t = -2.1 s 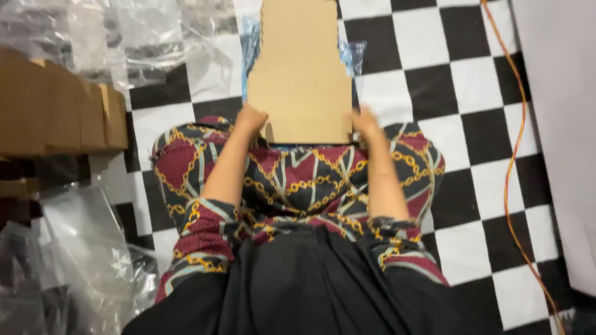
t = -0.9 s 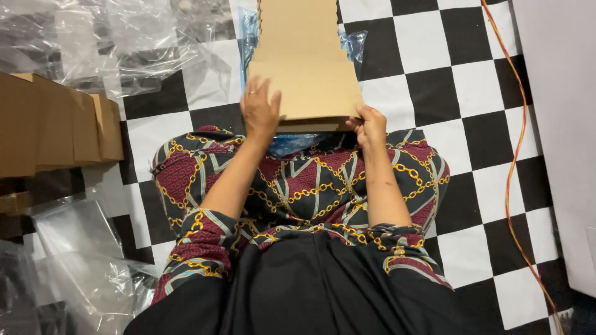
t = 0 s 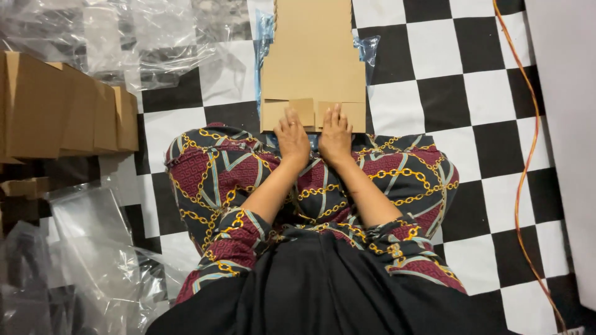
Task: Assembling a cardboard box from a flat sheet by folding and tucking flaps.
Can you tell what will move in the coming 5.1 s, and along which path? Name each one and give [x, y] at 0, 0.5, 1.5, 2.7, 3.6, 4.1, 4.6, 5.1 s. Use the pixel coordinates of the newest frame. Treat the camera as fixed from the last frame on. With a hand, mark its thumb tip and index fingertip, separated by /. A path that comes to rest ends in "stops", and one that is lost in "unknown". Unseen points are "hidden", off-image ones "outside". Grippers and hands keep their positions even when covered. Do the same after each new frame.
brown cardboard box blank with scalloped lid: [313, 69] [312, 69] [313, 64] [316, 55] [314, 53] [313, 48] [320, 33] [319, 60]
left hand: [299, 129]/[294, 109] [306, 141]/[308, 104] [313, 122]/[309, 116] [305, 96]/[294, 74] [331, 120]/[325, 81] [291, 102]/[275, 87] [278, 88]/[255, 70] [304, 107]/[295, 85]
right hand: [326, 132]/[329, 110] [332, 132]/[321, 105] [330, 135]/[330, 104] [337, 96]/[351, 88] [330, 111]/[337, 76] [334, 81]/[332, 72] [332, 69]/[340, 67] [330, 94]/[346, 81]

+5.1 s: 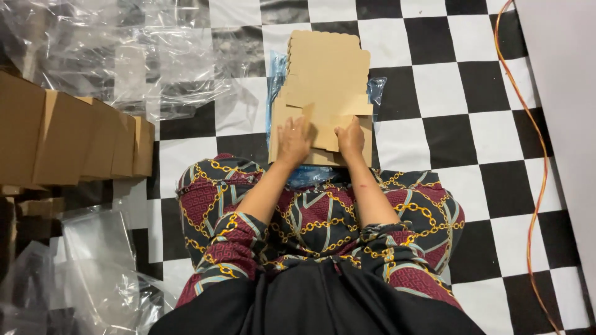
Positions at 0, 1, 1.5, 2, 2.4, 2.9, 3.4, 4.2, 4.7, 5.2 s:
brown cardboard box blank with scalloped lid: [327, 97] [335, 102] [336, 103] [336, 103] [336, 103] [332, 102] [334, 98] [329, 107] [331, 107] [334, 113]
left hand: [311, 140]/[303, 119] [314, 138]/[315, 131] [310, 123]/[305, 119] [331, 128]/[341, 114] [346, 135]/[342, 108] [319, 131]/[301, 114] [305, 119]/[274, 108] [326, 150]/[309, 118] [323, 123]/[307, 90] [316, 148]/[326, 142]
right hand: [337, 128]/[352, 116] [352, 149]/[347, 131] [349, 130]/[357, 125] [351, 132]/[372, 121] [350, 137]/[357, 120] [348, 131]/[350, 121] [341, 123]/[345, 120] [336, 131]/[352, 119] [365, 113]/[368, 108] [352, 115]/[363, 111]

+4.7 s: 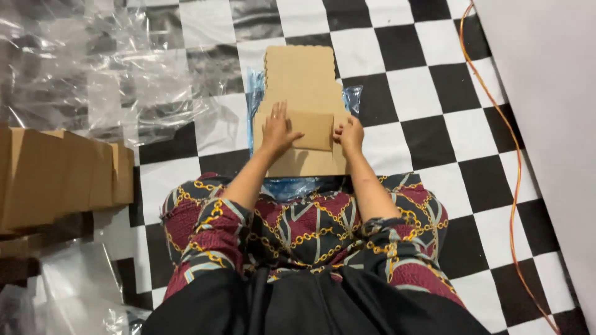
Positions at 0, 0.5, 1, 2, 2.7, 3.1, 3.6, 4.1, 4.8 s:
brown cardboard box blank with scalloped lid: [311, 118] [314, 123] [317, 138] [315, 138] [305, 139] stops
left hand: [304, 134]/[286, 103] [299, 159]/[309, 152] [316, 157]/[316, 149] [318, 124]/[328, 93] [283, 126]/[269, 124] [278, 123]/[274, 116] [288, 126]/[285, 115] [287, 134]/[288, 111] [286, 113]/[289, 92]
right hand: [344, 122]/[347, 116] [332, 124]/[342, 119] [332, 124]/[346, 109] [322, 108]/[325, 110] [325, 118]/[329, 106] [324, 126]/[327, 112] [321, 126]/[323, 108] [324, 135]/[321, 113] [322, 117]/[319, 89]

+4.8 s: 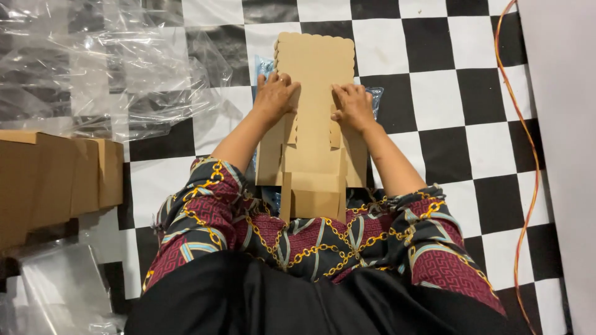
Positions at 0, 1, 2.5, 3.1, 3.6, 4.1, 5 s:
brown cardboard box blank with scalloped lid: [314, 140] [312, 154] [312, 156] [311, 155] [313, 147] [321, 147] [327, 160]
left hand: [293, 112]/[298, 88] [289, 108]/[298, 100] [292, 114]/[300, 110] [290, 110]/[291, 109] [297, 97]/[293, 92] [300, 123]/[298, 117] [300, 133]/[296, 131]
right hand: [332, 118]/[333, 87] [324, 113]/[323, 106] [330, 118]/[330, 110] [340, 111]/[342, 111] [342, 100]/[340, 93] [341, 107]/[352, 100] [345, 137]/[346, 134]

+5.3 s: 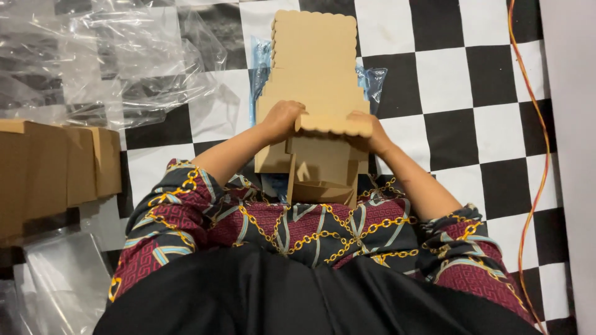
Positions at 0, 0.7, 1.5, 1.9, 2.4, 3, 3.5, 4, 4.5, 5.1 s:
brown cardboard box blank with scalloped lid: [326, 152] [320, 161] [303, 89] [302, 94] [304, 107] [302, 121] [301, 124] stops
left hand: [301, 124]/[299, 123] [299, 137]/[304, 132] [266, 87]/[262, 102] [313, 133]/[317, 117] [317, 138]/[318, 139] [347, 132]/[351, 127] [344, 125]/[345, 120] [348, 132]/[353, 126] [347, 136]/[355, 131] [346, 141]/[355, 131]
right hand: [341, 136]/[344, 128] [340, 139]/[327, 133] [340, 117]/[344, 115] [359, 125]/[359, 113] [345, 144]/[344, 135] [348, 132]/[364, 130] [354, 132]/[353, 138] [347, 130]/[347, 137] [346, 132]/[347, 140] [354, 136]/[353, 136]

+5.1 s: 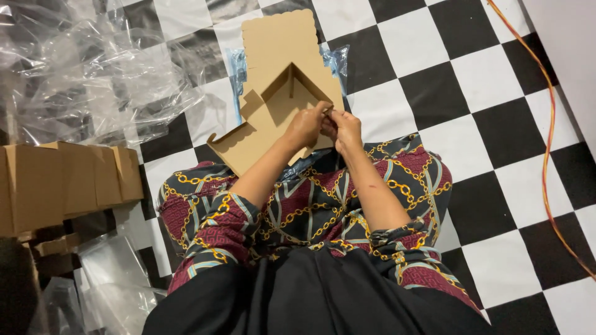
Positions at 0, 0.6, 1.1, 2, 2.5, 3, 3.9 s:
brown cardboard box blank with scalloped lid: [275, 115] [267, 119] [270, 120] [280, 95] [282, 98] [281, 101] [280, 106]
left hand: [321, 119]/[327, 108] [318, 114]/[313, 113] [301, 133]/[295, 118] [295, 112]/[293, 109] [293, 109]/[290, 109] [311, 117]/[308, 115] [299, 112]/[298, 103]
right hand: [327, 112]/[327, 113] [332, 121]/[325, 110] [306, 130]/[302, 116] [299, 140]/[303, 137] [321, 122]/[327, 112] [316, 117]/[323, 107] [310, 117]/[314, 110]

